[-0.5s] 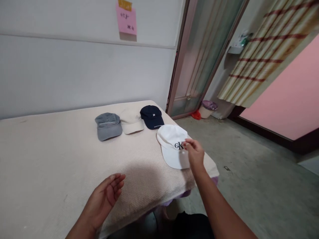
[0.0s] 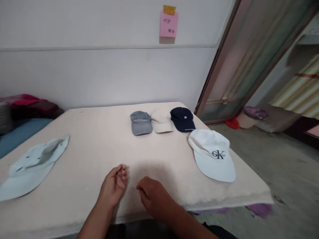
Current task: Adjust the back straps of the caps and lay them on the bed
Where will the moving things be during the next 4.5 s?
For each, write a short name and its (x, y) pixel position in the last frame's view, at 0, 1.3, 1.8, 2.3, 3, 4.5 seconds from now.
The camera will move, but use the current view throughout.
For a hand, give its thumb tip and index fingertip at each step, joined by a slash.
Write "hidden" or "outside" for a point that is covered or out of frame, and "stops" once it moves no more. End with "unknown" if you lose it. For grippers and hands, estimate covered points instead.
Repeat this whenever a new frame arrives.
pale blue Polo cap: (34, 166) (35, 167) (116, 171) (135, 183) (114, 200) (109, 219)
left hand: (123, 168)/(122, 166) (66, 178)/(57, 187) (133, 201)/(129, 218) (109, 180)/(119, 179) (108, 192)/(109, 185) (122, 185)/(124, 185)
right hand: (143, 192)/(138, 191) (106, 200)/(105, 203) (141, 148)/(132, 152) (152, 162)/(145, 168) (147, 174)/(140, 167) (143, 170)/(142, 169)

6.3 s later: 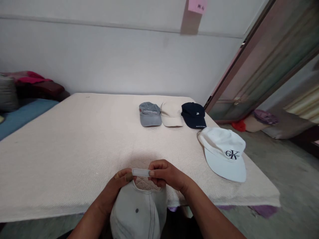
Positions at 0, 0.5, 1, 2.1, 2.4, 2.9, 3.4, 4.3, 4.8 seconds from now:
left hand: (133, 175)/(133, 180) (134, 175)/(134, 179) (140, 179)/(138, 184) (140, 182)/(139, 187) (141, 181)/(139, 184) (141, 181)/(140, 184) (135, 179)/(135, 178) (141, 185)/(139, 185) (139, 185)/(136, 185)
right hand: (149, 174)/(151, 178) (150, 177)/(149, 180) (148, 179)/(147, 181) (147, 185)/(149, 186) (146, 179)/(148, 180) (144, 183)/(146, 183) (148, 178)/(150, 179) (144, 183)/(144, 180) (147, 181)/(147, 182)

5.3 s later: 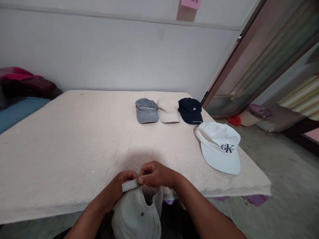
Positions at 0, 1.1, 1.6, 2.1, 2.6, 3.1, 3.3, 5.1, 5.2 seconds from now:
pale blue Polo cap: (138, 212) (140, 212) (140, 212) (140, 212) (140, 209) (145, 199) (152, 195) (140, 170) (138, 169)
left hand: (142, 182)/(140, 185) (141, 191)/(146, 182) (138, 187)/(142, 183) (141, 179)/(144, 184) (139, 176)/(141, 181) (132, 166)/(140, 166) (135, 174)/(145, 171) unknown
right hand: (139, 183)/(143, 182) (139, 180)/(144, 181) (141, 183)/(144, 181) (141, 180)/(145, 181) (142, 174)/(145, 178) (151, 159)/(154, 164) (158, 150)/(159, 156) (168, 158)/(158, 158) (170, 167)/(159, 161)

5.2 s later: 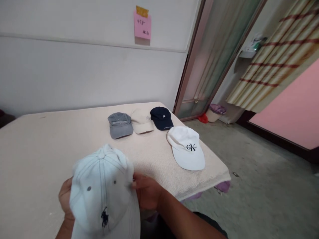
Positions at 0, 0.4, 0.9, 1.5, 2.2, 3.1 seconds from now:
pale blue Polo cap: (105, 194) (146, 158) (152, 157) stops
left hand: (79, 178)/(83, 171) (124, 160)/(132, 154) (142, 169)/(139, 162) (143, 169)/(145, 166) (122, 204)/(124, 204) (86, 234)/(88, 228)
right hand: (133, 183)/(124, 178) (160, 146)/(154, 136) (164, 149)/(162, 145) (167, 150)/(165, 146) (158, 188)/(156, 187) (154, 193)/(151, 189)

